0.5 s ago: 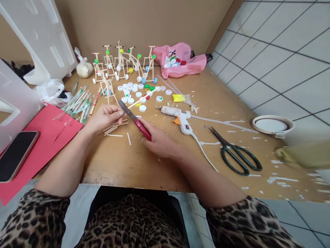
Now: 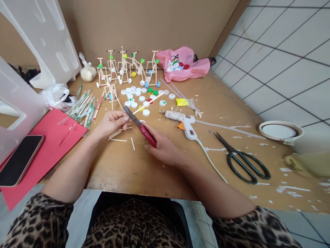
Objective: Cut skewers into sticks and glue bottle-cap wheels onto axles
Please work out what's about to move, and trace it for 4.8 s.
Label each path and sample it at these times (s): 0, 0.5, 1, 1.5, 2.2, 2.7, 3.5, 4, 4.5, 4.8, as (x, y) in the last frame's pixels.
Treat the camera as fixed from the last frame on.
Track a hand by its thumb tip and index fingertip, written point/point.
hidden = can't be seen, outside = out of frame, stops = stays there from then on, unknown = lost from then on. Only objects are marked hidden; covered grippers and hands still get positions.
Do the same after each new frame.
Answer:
left hand: (136, 118)/(127, 125) (135, 116)/(129, 126) (135, 115)/(130, 127) (135, 118)/(129, 129) (138, 119)/(131, 123) (138, 119)/(131, 129) (138, 121)/(134, 127) stops
right hand: (145, 145)/(138, 121) (148, 144)/(141, 121) (149, 143)/(142, 121) (149, 145)/(140, 123) (150, 149)/(141, 124) (151, 146)/(141, 124) (154, 149)/(141, 128) (154, 148)/(139, 129) stops

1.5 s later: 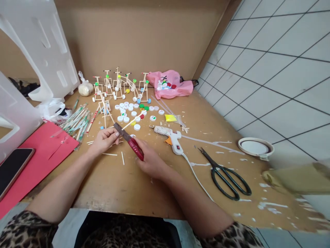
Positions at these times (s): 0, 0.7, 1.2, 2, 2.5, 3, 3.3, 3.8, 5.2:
red-handled pliers: (134, 146) (134, 148) (136, 147) (135, 147) (135, 146) (136, 148) (135, 148) (142, 150) (145, 165)
wooden stick: (131, 123) (133, 123) (135, 122) (136, 123) (134, 123) (134, 125) (133, 125) (125, 118) (127, 137)
left hand: (123, 133)/(118, 142) (125, 134)/(120, 136) (126, 134)/(120, 142) (126, 135)/(123, 141) (126, 135)/(122, 142) (127, 135)/(123, 143) (127, 134)/(122, 141) (121, 129)/(118, 134) (122, 138)/(122, 143)
right hand: (137, 159)/(130, 136) (137, 162)/(130, 138) (138, 160)/(130, 137) (141, 162)/(130, 142) (141, 161)/(128, 143) (142, 163)/(127, 142) (142, 163)/(127, 144) (151, 164)/(132, 145) (128, 136)/(128, 137)

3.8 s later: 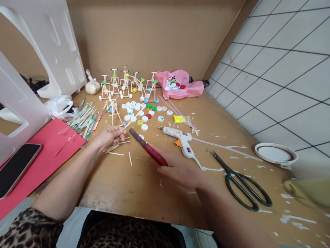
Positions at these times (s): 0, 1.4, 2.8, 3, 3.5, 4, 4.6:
red-handled pliers: (153, 152) (159, 168) stops
wooden stick: (134, 118) (135, 137) (137, 146) (136, 148) (137, 150) (137, 149) (142, 135)
left hand: (130, 129)/(126, 134) (131, 138)/(130, 143) (136, 145)/(131, 153) (136, 148)/(131, 156) (138, 150)/(130, 158) (138, 150)/(134, 156) (136, 138)/(136, 141)
right hand: (161, 167)/(141, 146) (137, 137)/(136, 137) (140, 145)/(139, 150) (139, 146)/(139, 152) (138, 148)/(139, 156) (138, 148)/(135, 155) (141, 139)/(137, 138)

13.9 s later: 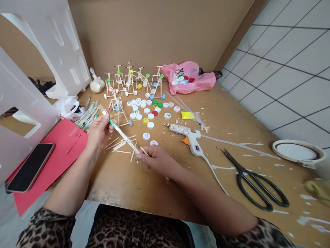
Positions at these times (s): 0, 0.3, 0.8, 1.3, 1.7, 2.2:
wooden stick: (146, 154) (146, 151) (170, 148) (179, 143) (171, 144) (162, 150)
pair of wooden chopsticks: (119, 130) (126, 125) (154, 131) (156, 125) (151, 137) (146, 148)
clear green-printed chopstick wrapper: (118, 129) (129, 132) (143, 137) (82, 116) (81, 125) (81, 125)
left hand: (114, 114)/(113, 119) (131, 124)/(132, 129) (139, 140)/(141, 143) (84, 119)/(85, 120) (126, 129)/(128, 128) (152, 154)/(148, 159)
right hand: (135, 155)/(139, 162) (134, 153)/(137, 159) (156, 126)/(150, 129) (178, 109)/(176, 118) (162, 119)/(159, 126) (151, 128)/(147, 136)

